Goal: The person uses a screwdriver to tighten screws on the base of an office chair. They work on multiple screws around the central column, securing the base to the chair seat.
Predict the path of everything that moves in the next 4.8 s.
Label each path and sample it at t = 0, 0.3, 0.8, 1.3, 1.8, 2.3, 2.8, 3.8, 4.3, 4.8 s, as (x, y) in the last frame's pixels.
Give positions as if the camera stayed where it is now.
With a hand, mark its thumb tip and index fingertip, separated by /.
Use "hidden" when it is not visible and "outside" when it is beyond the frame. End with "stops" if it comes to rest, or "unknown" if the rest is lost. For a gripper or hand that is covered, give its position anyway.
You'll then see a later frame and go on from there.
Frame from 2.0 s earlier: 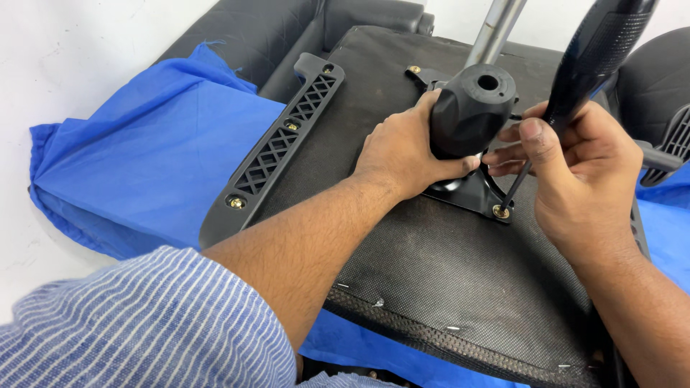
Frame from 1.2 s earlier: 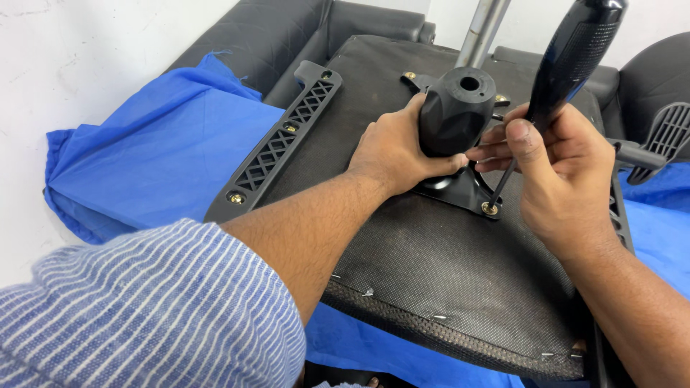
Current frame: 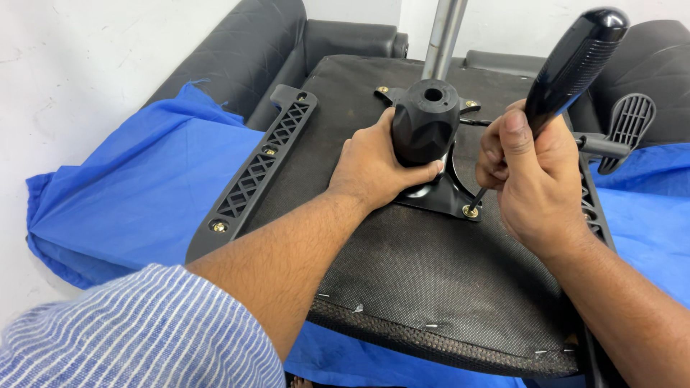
black-handled screwdriver: (542, 106) (534, 104) (509, 104) (528, 101) (526, 108) (544, 101) (535, 100) (526, 97) stops
right hand: (515, 118)/(506, 136) (508, 112)/(497, 137) (468, 112)/(481, 142) (491, 105)/(497, 140) (484, 114)/(493, 145) (494, 111)/(521, 148) (512, 102)/(504, 118) (502, 108)/(499, 120) (497, 95)/(497, 136) (498, 97)/(495, 115)

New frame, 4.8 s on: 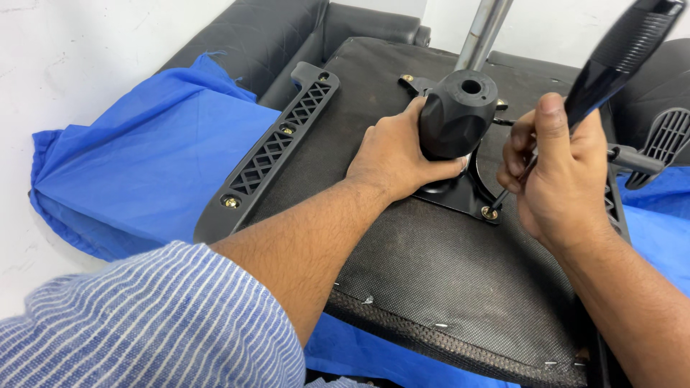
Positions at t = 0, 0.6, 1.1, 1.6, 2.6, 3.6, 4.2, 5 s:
black-handled screwdriver: (582, 99) (580, 100) (555, 94) (535, 85) (575, 94) (565, 97) (577, 119) (549, 100)
right hand: (553, 101)/(543, 120) (529, 115)/(543, 153) (525, 110)/(520, 117) (521, 112)/(499, 125) (549, 85)/(543, 120) (530, 83)/(521, 116) (547, 121)/(549, 129) (536, 119)/(521, 138)

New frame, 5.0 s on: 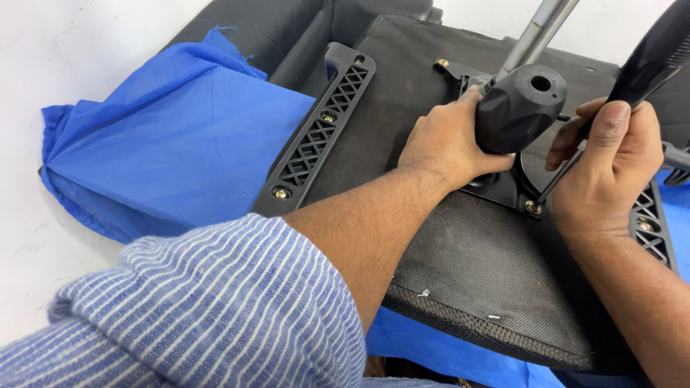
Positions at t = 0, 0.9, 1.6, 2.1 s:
black-handled screwdriver: (626, 93) (642, 120) (628, 91) (613, 90)
right hand: (615, 112)/(584, 131) (608, 121)/(612, 122) (593, 108)/(598, 122) (585, 116)/(572, 125)

